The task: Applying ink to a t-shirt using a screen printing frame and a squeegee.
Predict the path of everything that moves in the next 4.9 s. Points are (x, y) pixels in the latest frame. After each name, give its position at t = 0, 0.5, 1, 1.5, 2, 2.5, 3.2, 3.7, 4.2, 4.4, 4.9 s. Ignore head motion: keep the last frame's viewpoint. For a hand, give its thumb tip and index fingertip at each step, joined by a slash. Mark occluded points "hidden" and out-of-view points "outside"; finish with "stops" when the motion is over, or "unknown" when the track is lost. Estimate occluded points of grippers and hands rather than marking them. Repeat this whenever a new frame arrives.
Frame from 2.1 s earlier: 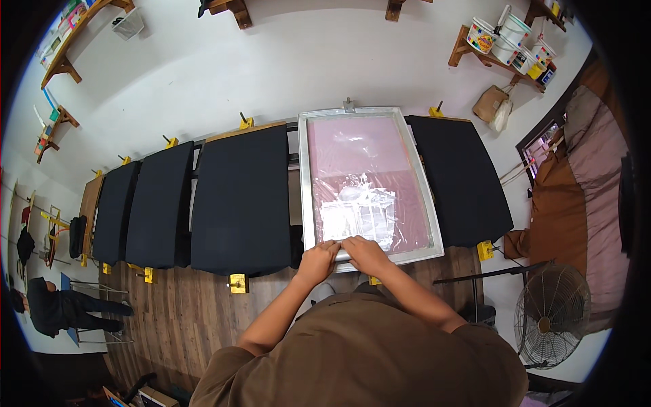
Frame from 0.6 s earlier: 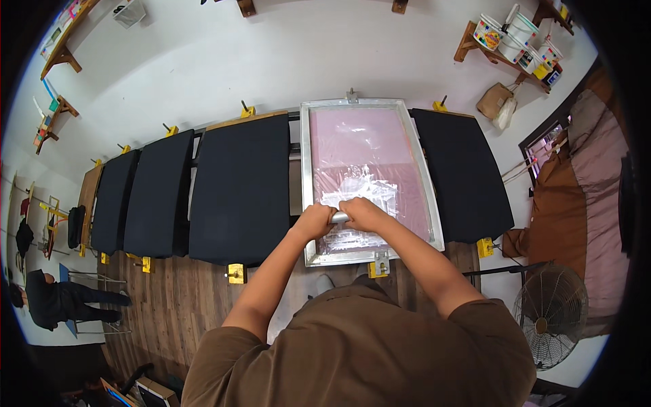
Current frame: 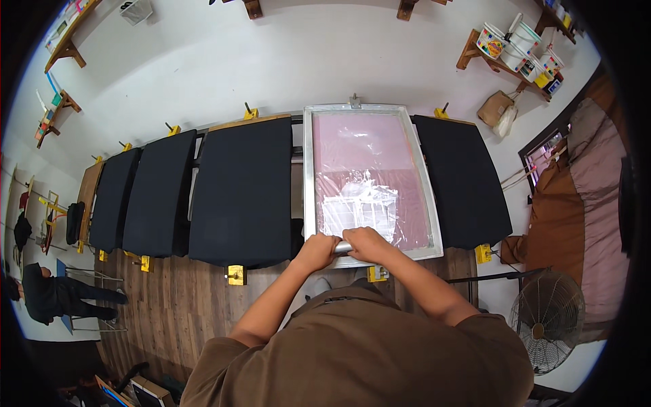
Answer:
left hand: (334, 251)/(335, 247) (337, 271)/(339, 252) (299, 248)/(289, 238) (224, 248)/(213, 247) (226, 246)/(220, 248) (228, 248)/(224, 251) (232, 247)/(230, 257) stops
right hand: (351, 250)/(351, 240) (351, 272)/(348, 254) (379, 270)/(389, 260) (387, 270)/(383, 276) (384, 269)/(378, 277) stops

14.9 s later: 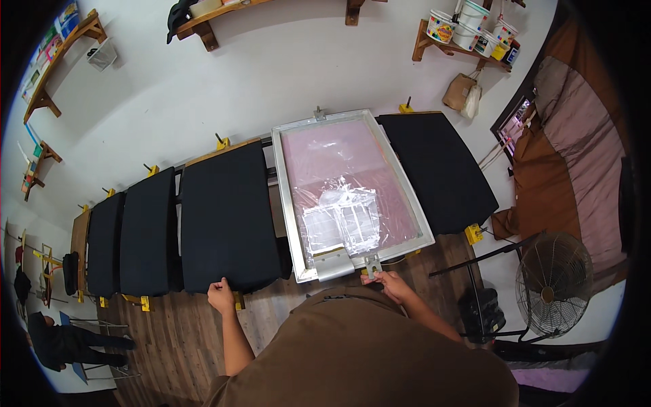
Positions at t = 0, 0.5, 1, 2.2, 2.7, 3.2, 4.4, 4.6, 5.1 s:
metal-handled squeegee with yellow blade: (333, 265) (333, 265) (333, 265) (333, 265) (333, 265) (333, 265) (323, 233) (324, 235) (341, 201)
left hand: (223, 278)/(223, 286) (223, 278)/(223, 286) (223, 278)/(223, 286) (223, 278)/(223, 286) (223, 277)/(223, 286) (225, 276)/(223, 284) (320, 240)/(316, 231) (320, 241)/(317, 233) (309, 204)/(300, 193)
right hand: (376, 273)/(366, 282) (376, 273)/(367, 282) (376, 272)/(367, 282) (376, 272)/(365, 281) (377, 272)/(367, 281) (379, 278)/(395, 280) (328, 242)/(332, 231) (328, 244)/(333, 231) (345, 208)/(350, 200)

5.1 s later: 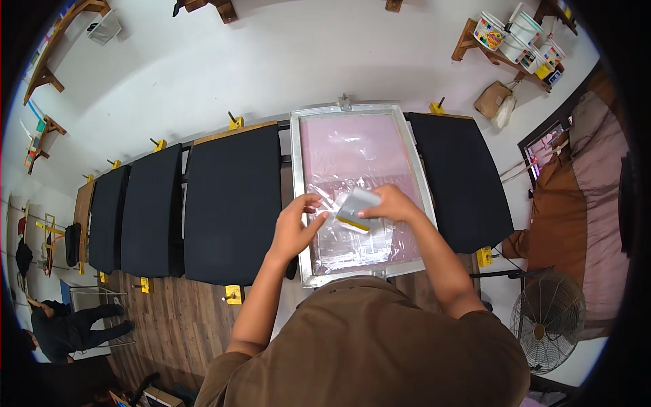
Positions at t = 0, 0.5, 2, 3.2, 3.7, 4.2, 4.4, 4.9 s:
metal-handled squeegee with yellow blade: (358, 209) (375, 195) (351, 212) (369, 189) (375, 187) (371, 188) (368, 189) (359, 192)
left hand: (325, 213)/(316, 198) (311, 257)/(307, 254) (302, 256)/(300, 254) (302, 259)/(291, 255) (303, 261)/(290, 257) stops
right hand: (362, 219)/(368, 208) (376, 196)/(376, 189) (349, 216)/(361, 207) (371, 194)/(377, 185) (377, 190)/(376, 183) (373, 185)/(371, 181) (370, 185)/(368, 181) (362, 187)/(360, 183)

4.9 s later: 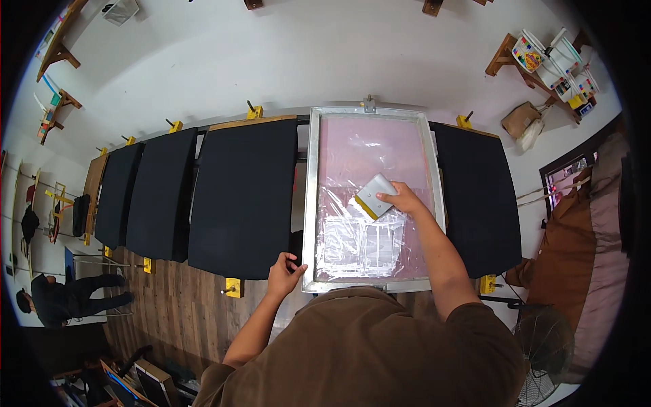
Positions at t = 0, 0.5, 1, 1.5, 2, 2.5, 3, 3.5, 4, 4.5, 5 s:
metal-handled squeegee with yellow blade: (374, 197) (372, 197) (367, 196) (366, 193) (345, 221) (342, 218) (344, 221) (342, 253) (343, 217) (341, 218) (342, 243)
left hand: (306, 266)/(293, 260) (306, 266)/(293, 260) (305, 266)/(292, 259) (306, 265)/(293, 258) (305, 252)/(291, 242) (333, 230)/(336, 202) (334, 226)/(332, 217) (330, 257)/(333, 251) (335, 221)/(334, 209) (334, 222)/(333, 210) (330, 245)/(335, 236)
right hand: (377, 195)/(377, 190) (374, 194)/(374, 190) (369, 193)/(370, 189) (370, 194)/(371, 187) (347, 227)/(353, 216) (347, 224)/(352, 211) (346, 230)/(349, 219) (351, 259)/(351, 250) (352, 224)/(352, 212) (350, 225)/(351, 213) (349, 247)/(348, 235)

